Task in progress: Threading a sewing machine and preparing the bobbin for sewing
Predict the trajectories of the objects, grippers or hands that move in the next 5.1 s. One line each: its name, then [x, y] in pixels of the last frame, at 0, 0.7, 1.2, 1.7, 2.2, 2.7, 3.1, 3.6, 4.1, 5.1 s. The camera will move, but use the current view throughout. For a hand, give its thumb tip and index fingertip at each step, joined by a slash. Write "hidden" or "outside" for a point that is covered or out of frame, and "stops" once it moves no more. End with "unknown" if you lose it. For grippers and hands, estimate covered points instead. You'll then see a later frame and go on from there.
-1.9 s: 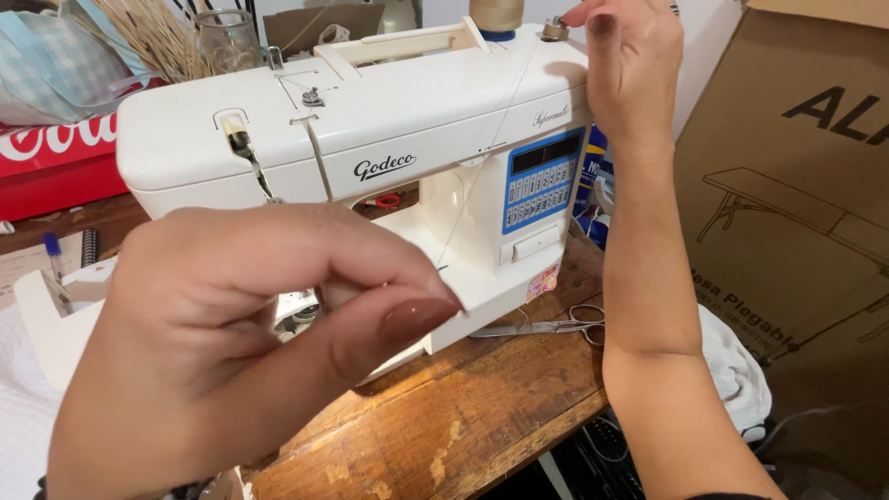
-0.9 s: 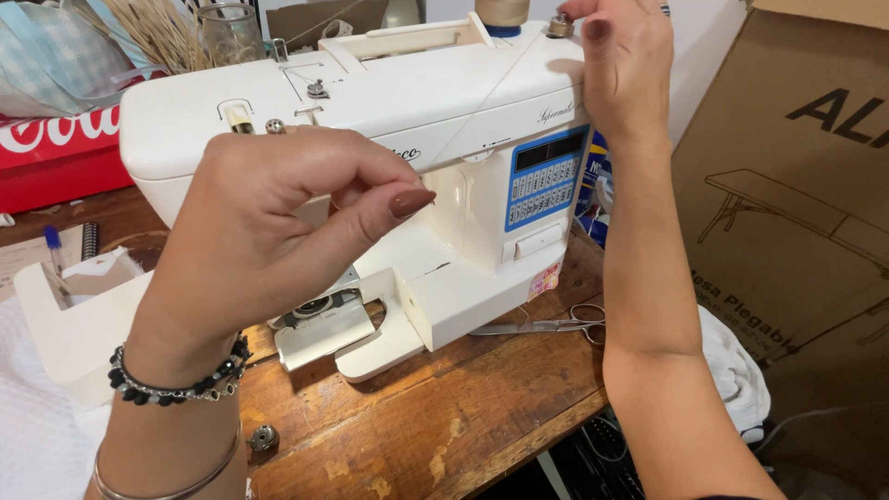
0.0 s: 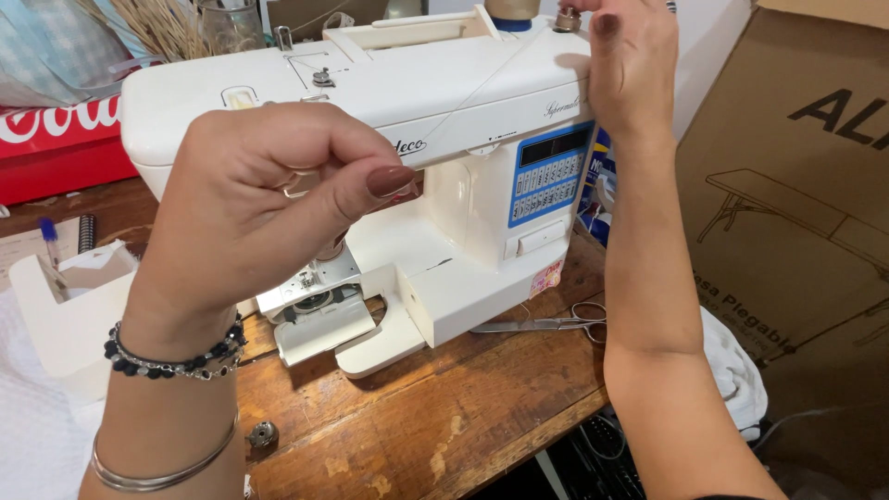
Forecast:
beige sewing thread: [481, 87] [481, 89] [478, 89] [480, 91] [480, 91] [491, 107] [505, 132] [510, 139] [524, 147] [523, 150]
left hand: [398, 174]/[400, 189] [408, 176]/[411, 189] [410, 179]/[410, 189] [413, 178]/[410, 187] [414, 179]/[414, 187] [447, 215]/[432, 226] [480, 253]/[454, 266] [492, 261]/[465, 273] [523, 295]/[494, 301] [514, 298]/[492, 314]
right hand: [616, 24]/[567, 12] [612, 23]/[567, 23] [612, 21]/[556, 17] [613, 23]/[558, 9] [610, 17]/[577, 19] [603, 16]/[582, 35] [605, 21]/[576, 20] [605, 24]/[579, 25] [606, 23]/[577, 19] [607, 21]/[553, 8]

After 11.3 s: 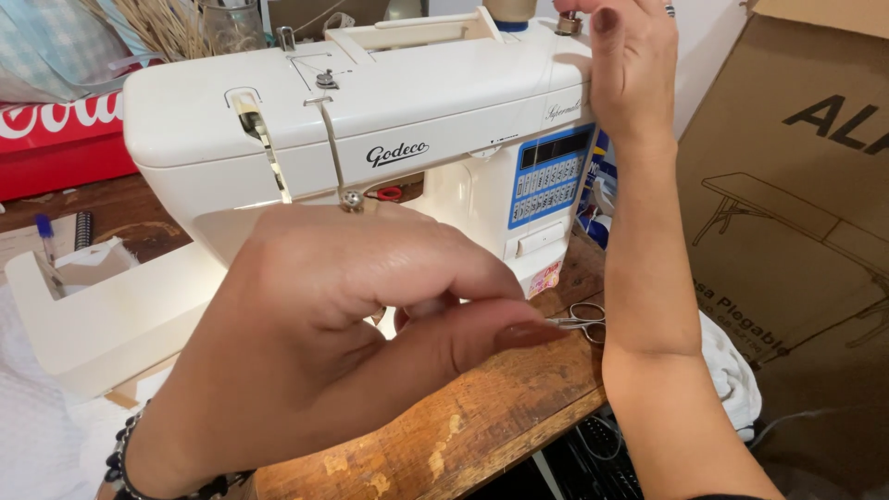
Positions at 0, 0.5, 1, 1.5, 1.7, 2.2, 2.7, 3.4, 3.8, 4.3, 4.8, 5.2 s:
beige sewing thread: hidden [542, 173] [541, 170] [542, 167] [540, 168] [543, 172] [542, 170] [543, 173] [545, 173] [539, 162] [534, 157] [529, 151]
right hand: [611, 12]/[561, 14] [608, 15]/[578, 24] [602, 20]/[571, 27] [604, 15]/[560, 16] [598, 21]/[574, 28] [605, 17]/[562, 17] [606, 19]/[567, 20] [603, 17]/[560, 18] [604, 8]/[561, 18] [612, 13]/[561, 16] [610, 10]/[575, 18] [606, 8]/[565, 18]

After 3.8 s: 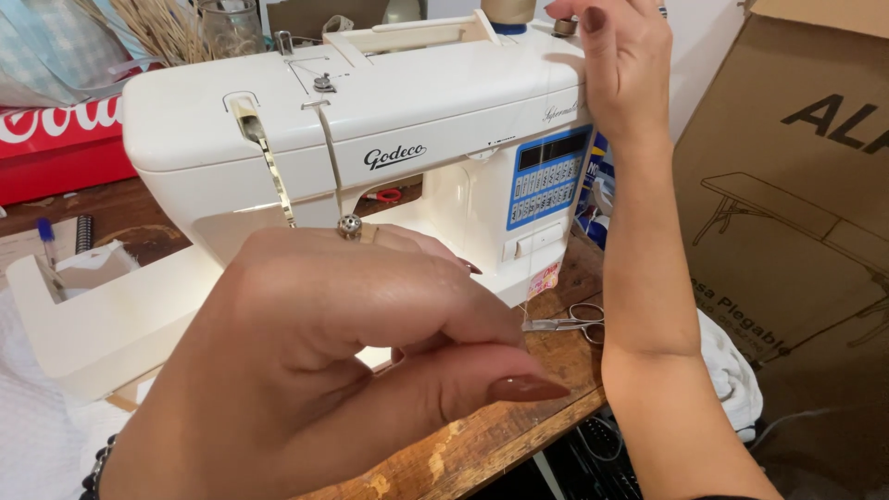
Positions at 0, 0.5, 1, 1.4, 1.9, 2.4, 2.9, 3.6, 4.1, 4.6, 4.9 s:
beige sewing thread: [538, 175] [531, 164] [526, 159] [521, 153] [520, 150] [516, 141] [520, 124] [519, 124] [520, 130] [524, 142] [525, 141]
left hand: [512, 338]/[511, 351] [488, 316]/[491, 331] [478, 312]/[482, 326] [487, 282]/[493, 299] [486, 284]/[497, 299] [488, 270]/[498, 278] [484, 234]/[497, 243] [488, 235]/[492, 256] [494, 250]/[490, 271] [510, 278]/[506, 291] [509, 278]/[511, 289]
right hand: [599, 10]/[556, 21] [606, 15]/[557, 18] [604, 13]/[570, 20] [600, 10]/[560, 21] [605, 13]/[563, 18] [604, 14]/[572, 19] [599, 18]/[579, 25] [601, 15]/[555, 17] [599, 17]/[566, 20] [599, 16]/[572, 22] [601, 18]/[557, 21]

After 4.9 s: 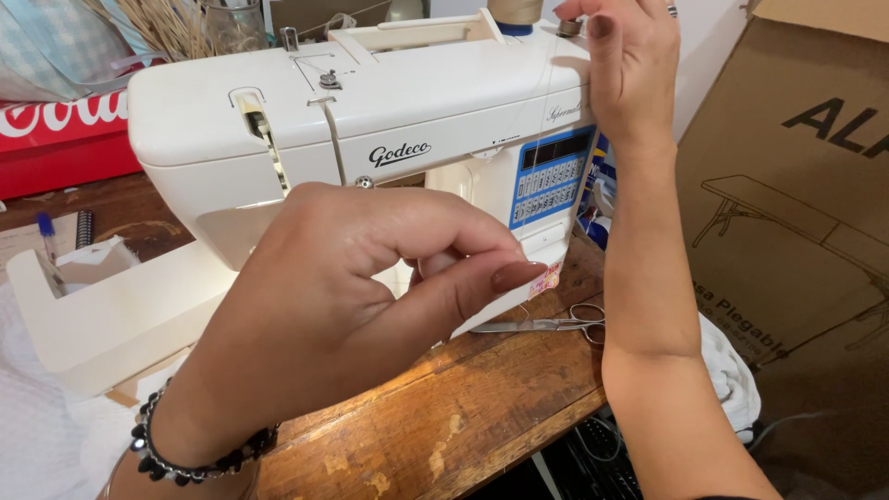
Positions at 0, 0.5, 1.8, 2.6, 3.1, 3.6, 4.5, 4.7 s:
beige sewing thread: [538, 139] [541, 154] [544, 161] [542, 160] [544, 164] [540, 164] [533, 144] [524, 135]
left hand: [521, 275]/[521, 286] [528, 289]/[525, 314] [530, 321]/[519, 328] [529, 318]/[496, 338] [534, 331]/[497, 349] [514, 326]/[492, 343] [502, 265]/[496, 284] [494, 260]/[496, 281]
right hand: [610, 18]/[563, 21] [609, 26]/[564, 17] [605, 23]/[572, 24] [604, 20]/[558, 23] [606, 19]/[562, 17] [609, 12]/[575, 21] [606, 22]/[570, 17] [602, 19]/[581, 31]

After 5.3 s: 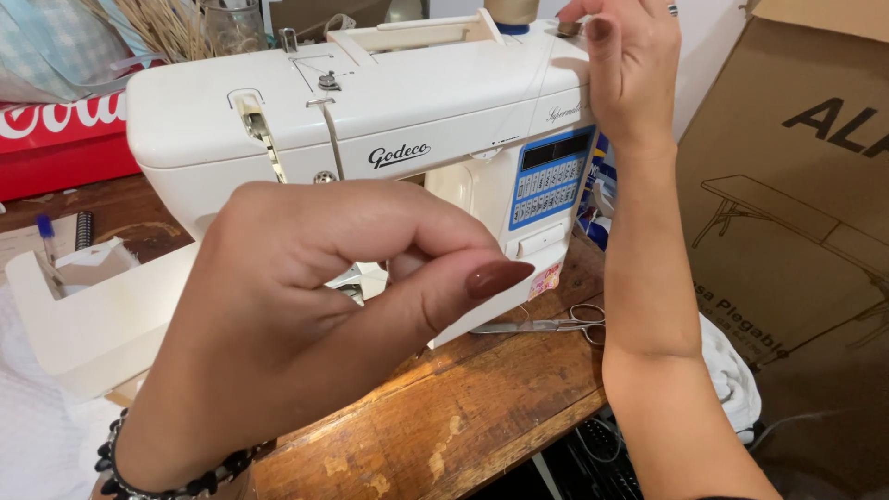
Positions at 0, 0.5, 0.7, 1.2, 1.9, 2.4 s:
left hand: [500, 268]/[498, 282] [506, 268]/[505, 282] [503, 268]/[502, 282] [505, 258]/[499, 277] [508, 274]/[515, 290] [523, 277]/[508, 301]
right hand: [610, 22]/[566, 23] [614, 21]/[564, 18] [611, 21]/[585, 24] [610, 26]/[579, 28] [614, 20]/[581, 22] [606, 26]/[588, 27]

